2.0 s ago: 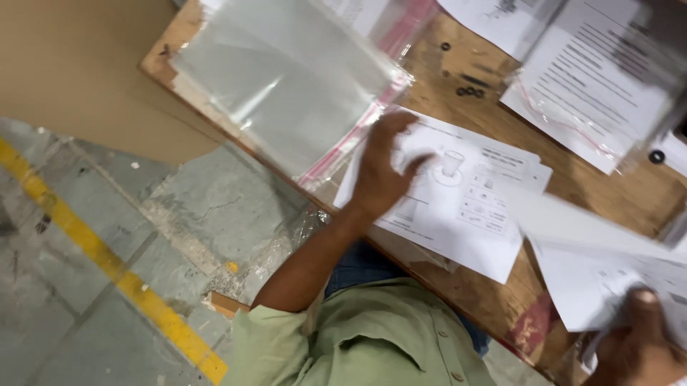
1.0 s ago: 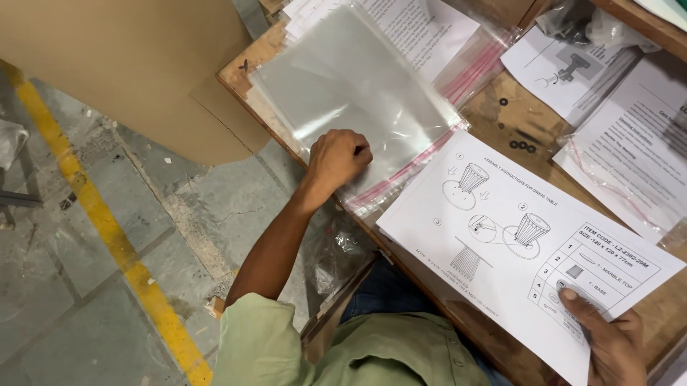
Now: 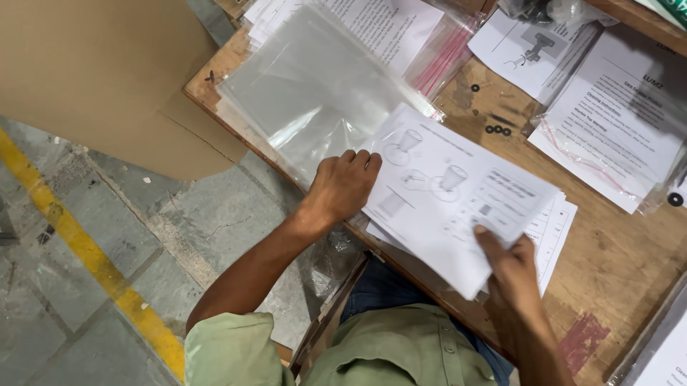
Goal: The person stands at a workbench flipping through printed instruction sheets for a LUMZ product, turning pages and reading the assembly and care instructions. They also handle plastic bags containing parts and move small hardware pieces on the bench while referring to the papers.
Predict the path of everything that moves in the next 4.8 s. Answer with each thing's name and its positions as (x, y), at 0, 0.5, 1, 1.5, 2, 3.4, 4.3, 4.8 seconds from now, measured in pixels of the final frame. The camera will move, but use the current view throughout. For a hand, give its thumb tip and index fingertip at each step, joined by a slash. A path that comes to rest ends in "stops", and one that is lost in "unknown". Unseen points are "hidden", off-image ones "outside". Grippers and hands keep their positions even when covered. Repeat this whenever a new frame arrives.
assembly instruction sheet set: (456, 198) (390, 183) (406, 189) (407, 164) (416, 151) outside stops
clear plastic bag with pink strip: (327, 107) (335, 117) (350, 132) (397, 158) (415, 149) outside stops
left hand: (360, 172)/(368, 165) (388, 192)/(395, 175) (395, 189)/(402, 179) (421, 227)/(441, 202) (447, 245)/(466, 218) (616, 254)/(677, 243) (350, 171)/(344, 160) (465, 262)/(476, 229)
right hand: (479, 235)/(472, 231) (446, 227)/(442, 221) (451, 240)/(451, 247) (446, 222)/(442, 224) (460, 229)/(451, 222) outside (574, 269)/(567, 258) (534, 215)/(562, 184)

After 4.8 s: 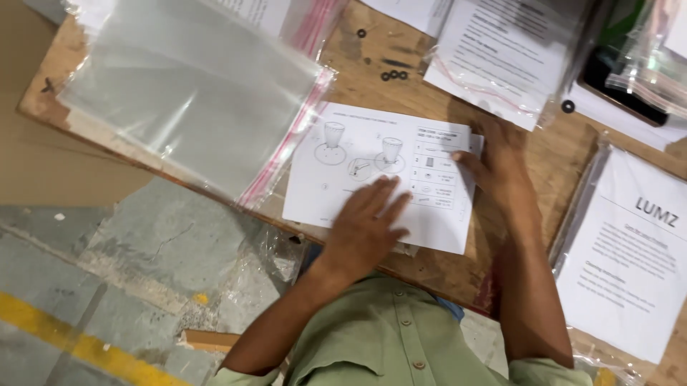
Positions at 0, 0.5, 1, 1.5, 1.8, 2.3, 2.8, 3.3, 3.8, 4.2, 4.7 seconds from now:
assembly instruction sheet: (381, 177) (381, 177) (381, 177) (378, 174) (381, 170) (376, 180) (372, 181) (334, 167) (441, 204) (474, 211) (490, 202)
LUMZ care instruction sheet: (505, 48) (505, 48) (505, 48) (505, 48) (505, 48) (505, 48) (501, 33) (472, 191) (435, 120) (469, 132) (495, 199)
left hand: (396, 227)/(398, 192) (411, 245)/(413, 205) (410, 242)/(411, 202) (410, 243)/(410, 203) (430, 244)/(402, 178) (380, 193)/(372, 175) (378, 195)/(370, 180) (346, 183)/(338, 166) (491, 253)/(495, 208) (455, 234)/(434, 166) (402, 180)/(384, 141)
right hand: (453, 159)/(473, 120) (449, 149)/(461, 126) (447, 156)/(462, 122) (448, 155)/(463, 137) (432, 201)/(434, 167) (467, 169)/(465, 156) (484, 107)/(487, 103) (518, 266)/(512, 252) (535, 246)/(524, 222) (513, 246)/(515, 237) (549, 227)/(556, 219)

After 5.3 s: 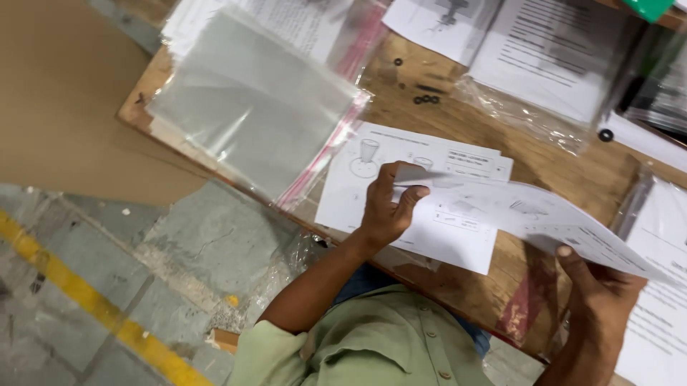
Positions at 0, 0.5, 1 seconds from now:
assembly instruction sheet: (526, 214) (509, 200) (525, 184)
LUMZ care instruction sheet: (526, 206) (504, 193) hidden
left hand: (425, 191)/(414, 172) (410, 182)/(401, 165) (300, 176)/(283, 150)
right hand: (564, 254)/(581, 236) (550, 243)/(564, 229) (557, 247)/(569, 228)

